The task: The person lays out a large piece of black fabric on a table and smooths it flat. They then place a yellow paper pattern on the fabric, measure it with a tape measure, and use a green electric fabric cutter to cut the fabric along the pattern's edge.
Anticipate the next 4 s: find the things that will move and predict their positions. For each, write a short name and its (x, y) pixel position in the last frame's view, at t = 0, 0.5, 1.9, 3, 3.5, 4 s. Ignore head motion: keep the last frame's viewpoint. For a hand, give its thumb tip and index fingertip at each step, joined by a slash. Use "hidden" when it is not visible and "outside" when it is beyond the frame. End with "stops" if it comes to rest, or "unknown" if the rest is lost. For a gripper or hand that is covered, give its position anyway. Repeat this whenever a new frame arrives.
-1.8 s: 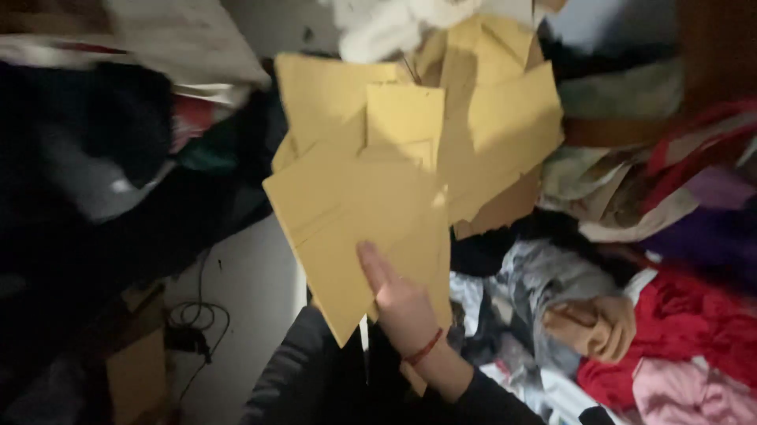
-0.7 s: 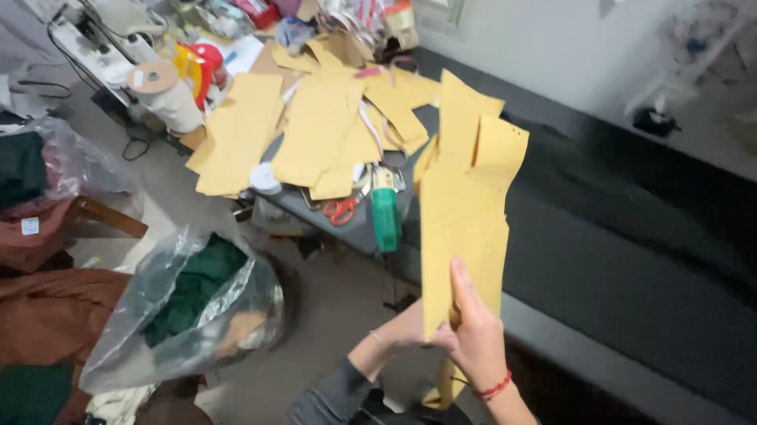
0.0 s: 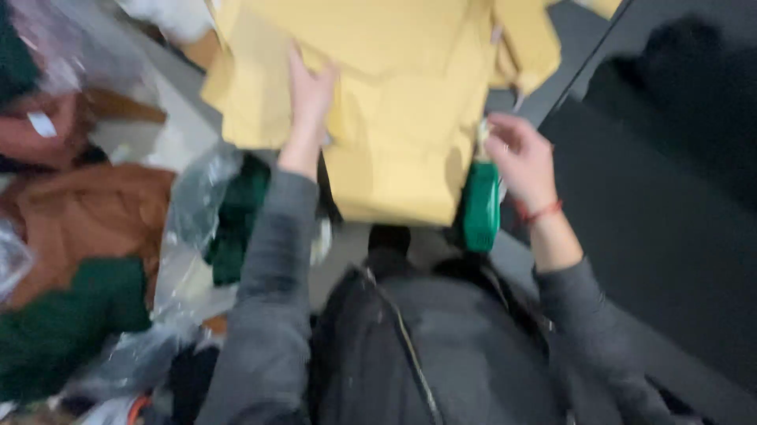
bunch of yellow paper patterns: (378, 59) (391, 68) (389, 62) (308, 19) (362, 41) (503, 136)
yellow trouser-leg paper pattern: (396, 153) (396, 153) (396, 153) (396, 153) (465, 57) (628, 119)
left hand: (336, 68)/(301, 36) (408, 165)/(411, 165) (381, 136)/(383, 133) (244, 108)/(237, 86) (318, 161)/(318, 138) (487, 196)/(506, 183)
right hand: (488, 145)/(489, 130) (474, 159)/(478, 137) (478, 157)/(496, 121) (482, 114)/(492, 70) (492, 107)/(499, 101) (612, 210)/(625, 206)

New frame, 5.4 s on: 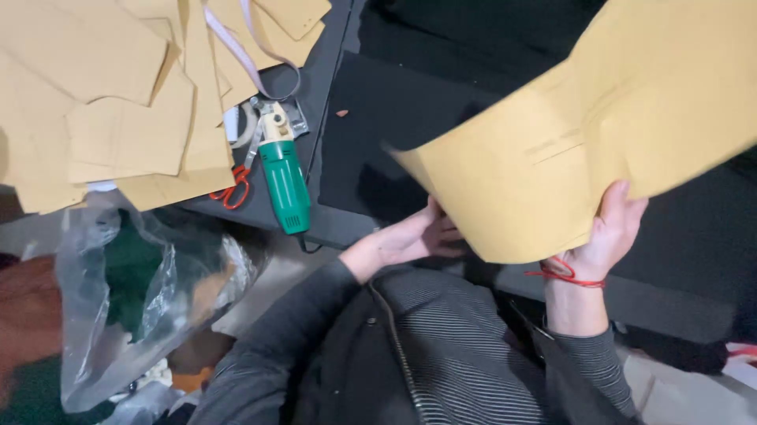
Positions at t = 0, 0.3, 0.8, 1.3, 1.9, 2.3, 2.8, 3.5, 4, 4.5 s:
yellow trouser-leg paper pattern: (580, 142) (583, 165) (495, 172) (501, 171) stops
large black fabric: (473, 118) (473, 118) (473, 118) (473, 118) (622, 150) (626, 140) (577, 139) (555, 154) (537, 160) (545, 131)
left hand: (434, 196)/(469, 201) (397, 148)/(378, 131) (352, 160)/(339, 152) (347, 160)/(332, 144) (332, 171)/(319, 167) (330, 160)/(317, 158) (316, 156)/(309, 154) (337, 159)/(323, 154) (333, 170)/(326, 164) (391, 150)/(400, 137)
right hand: (626, 177)/(636, 152) (602, 220)/(650, 216) (621, 243)/(648, 244) (638, 244)/(645, 242) (708, 277)/(709, 284) outside (743, 297)/(738, 302) (699, 285)/(696, 291) (718, 289)/(737, 284) (668, 189)/(677, 174)

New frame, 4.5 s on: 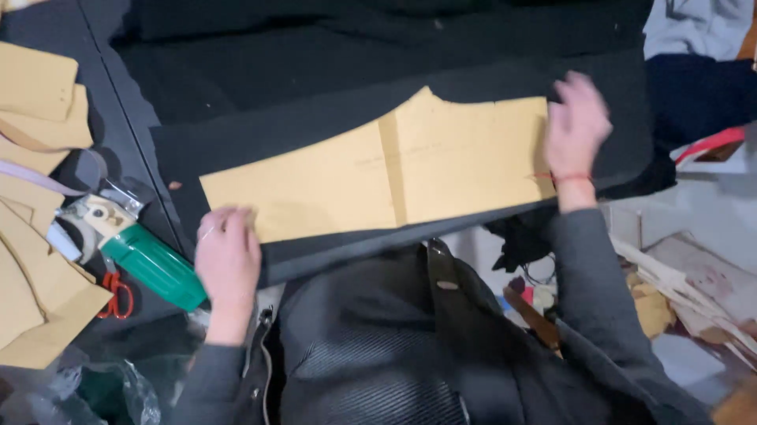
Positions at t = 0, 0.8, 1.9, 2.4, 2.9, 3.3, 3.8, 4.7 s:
yellow trouser-leg paper pattern: (388, 175) (382, 177) (398, 154) (398, 159) (397, 158) (381, 159) stops
left hand: (248, 229)/(247, 213) (268, 219)/(273, 189) (217, 206)/(210, 210) (207, 189)/(199, 182) (275, 189)/(212, 162) (253, 199)/(253, 154) (421, 191)/(428, 152) (411, 192)/(410, 148)
right hand: (557, 108)/(559, 88) (504, 88)/(515, 64) (559, 143)/(568, 130) (559, 141)/(568, 129) (560, 142)/(570, 129) (547, 140)/(561, 127) (550, 136)/(561, 128) (525, 156)/(545, 128)

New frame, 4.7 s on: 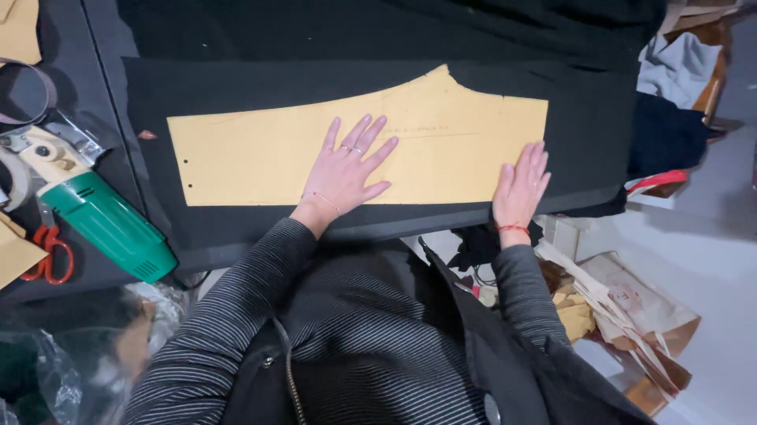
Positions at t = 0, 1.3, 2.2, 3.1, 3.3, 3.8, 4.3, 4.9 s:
small pink tailor's chalk: (147, 135) (147, 135) (162, 139) (177, 187) (187, 194) (187, 203) (170, 123) (194, 129)
left hand: (391, 185)/(396, 139) (379, 182)/(385, 136) (299, 194)/(287, 168) (313, 193)/(303, 167) (315, 192)/(301, 167) (309, 190)/(293, 162) (294, 189)/(284, 144) (292, 184)/(282, 148)
right hand: (508, 167)/(532, 143) (577, 158)/(609, 152) (175, 140)/(166, 132) (192, 186)/(176, 182) (199, 190)/(189, 184) (201, 198)/(190, 197) (177, 121)/(171, 118) (207, 126)/(196, 122)

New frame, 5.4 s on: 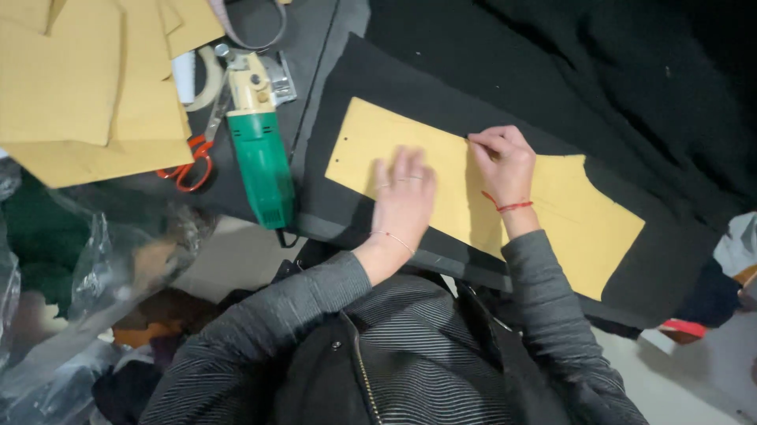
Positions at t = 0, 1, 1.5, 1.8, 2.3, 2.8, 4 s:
small pink tailor's chalk: (470, 139) (589, 166) (587, 157) (598, 186) (648, 235) (550, 280) (401, 168)
left hand: (423, 193)/(426, 168) (486, 232)/(512, 208) (554, 223)/(580, 167) (554, 224)/(580, 166) (552, 224)/(578, 171) (556, 265)/(568, 262) (379, 142)/(381, 138)
right hand: (477, 141)/(476, 135) (589, 173)/(588, 166) (589, 160)/(593, 158) (600, 189)/(603, 185) (645, 239)/(649, 236) (550, 281)/(560, 281) (410, 169)/(410, 161)

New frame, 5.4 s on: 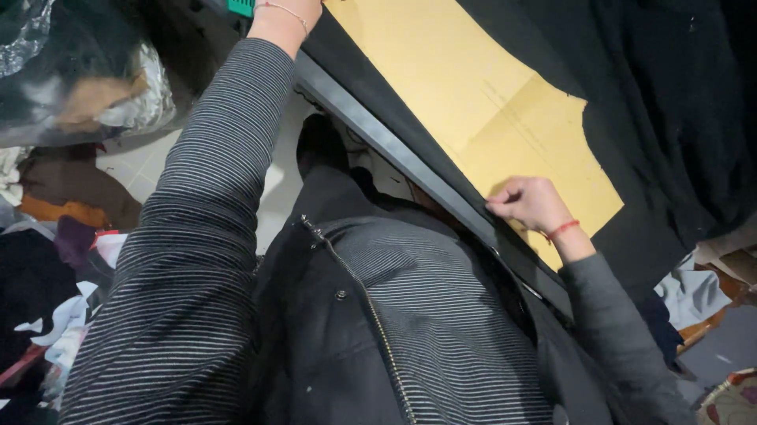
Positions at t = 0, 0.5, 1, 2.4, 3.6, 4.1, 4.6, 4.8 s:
pale pink tape measure: outside outside outside outside outside (520, 58) (496, 114) (510, 118)
small pink tailor's chalk: (488, 204) (501, 187) (484, 134) hidden hidden hidden hidden hidden
right hand: (489, 208)/(495, 204) (503, 195)/(505, 192) (486, 136)/(487, 130) (473, 93)/(464, 83) (511, 65)/(525, 42) (534, 230)/(529, 216) (543, 268)/(538, 266) (547, 262)/(542, 265)

